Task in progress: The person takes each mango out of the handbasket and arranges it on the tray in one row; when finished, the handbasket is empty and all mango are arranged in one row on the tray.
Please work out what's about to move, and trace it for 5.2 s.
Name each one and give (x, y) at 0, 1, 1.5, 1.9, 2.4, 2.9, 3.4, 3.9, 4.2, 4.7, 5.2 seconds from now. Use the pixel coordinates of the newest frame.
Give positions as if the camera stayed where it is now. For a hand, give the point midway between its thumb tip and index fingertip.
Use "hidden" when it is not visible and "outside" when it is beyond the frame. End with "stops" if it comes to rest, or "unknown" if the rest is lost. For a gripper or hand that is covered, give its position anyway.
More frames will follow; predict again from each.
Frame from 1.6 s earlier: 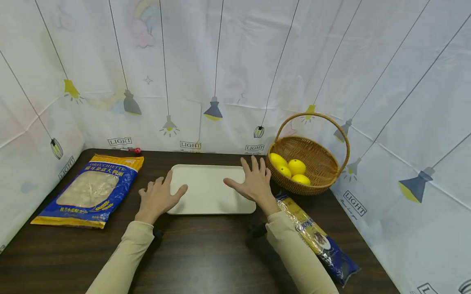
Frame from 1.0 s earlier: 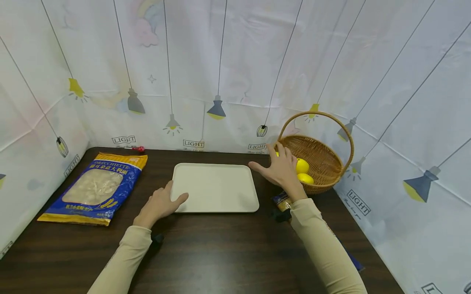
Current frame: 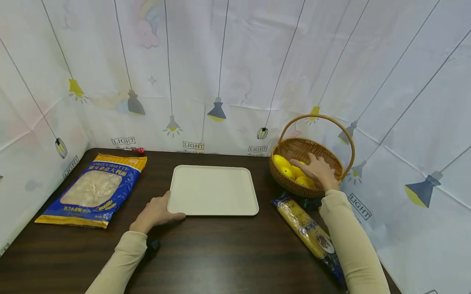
yellow mango: (298, 169) (298, 169) (298, 167) (300, 166) (301, 164) (299, 161) (289, 153) (266, 153) (251, 155) (232, 169) (217, 176)
right hand: (307, 155) (302, 161) (302, 164) (303, 163) (305, 159) (304, 155) (295, 150) (273, 151) (258, 155) (239, 168) (225, 173)

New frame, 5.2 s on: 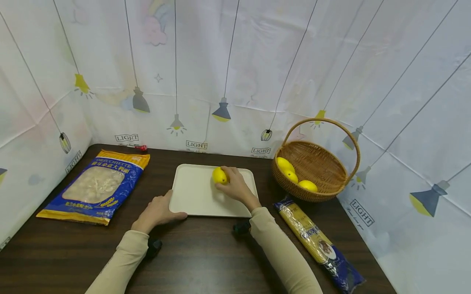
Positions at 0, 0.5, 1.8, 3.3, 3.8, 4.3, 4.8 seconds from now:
yellow mango: (220, 176) (209, 177) (183, 174) stops
right hand: (227, 174) (215, 176) (191, 176) (267, 161) (296, 164) (301, 169) (294, 171)

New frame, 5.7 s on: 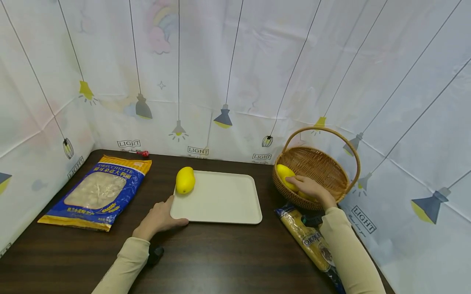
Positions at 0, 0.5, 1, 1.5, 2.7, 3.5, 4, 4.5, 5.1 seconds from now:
yellow mango: (292, 185) (292, 185) (293, 183) (293, 182) (291, 170) (269, 158) (247, 157) (224, 168) (210, 180)
right hand: (294, 177) (296, 176) (298, 175) (299, 174) (296, 163) (274, 154) (253, 152) (230, 164) (216, 177)

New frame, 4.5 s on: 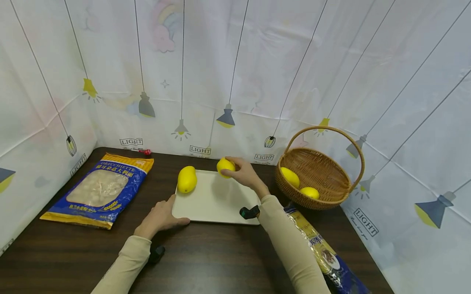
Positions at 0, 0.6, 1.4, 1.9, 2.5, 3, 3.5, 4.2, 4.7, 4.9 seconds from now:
yellow mango: (226, 168) (212, 180) (206, 180) stops
right hand: (232, 164) (218, 176) (212, 179) (221, 171) (248, 162) (274, 157) (307, 168) (314, 177) (309, 180) (306, 182)

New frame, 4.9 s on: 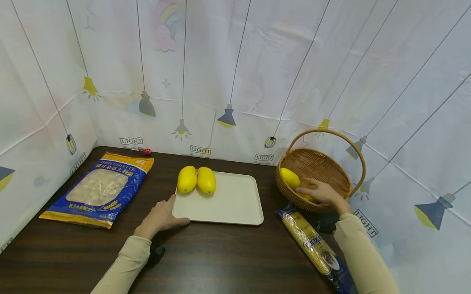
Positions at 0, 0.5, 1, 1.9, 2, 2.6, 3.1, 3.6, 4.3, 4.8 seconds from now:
yellow mango: (307, 195) (303, 192) (306, 187) (295, 163) (291, 163) (258, 164) (235, 173) (227, 179) stops
right hand: (306, 183) (302, 187) (305, 180) (298, 160) (295, 157) (262, 158) (240, 168) (233, 174) stops

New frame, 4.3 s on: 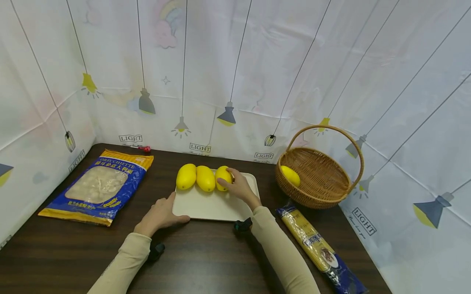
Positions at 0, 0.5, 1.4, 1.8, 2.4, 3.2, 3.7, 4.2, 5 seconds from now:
right hand: (231, 173) (233, 174) (257, 157) (277, 152) (297, 157) (292, 163) (291, 165) (291, 170) (298, 166)

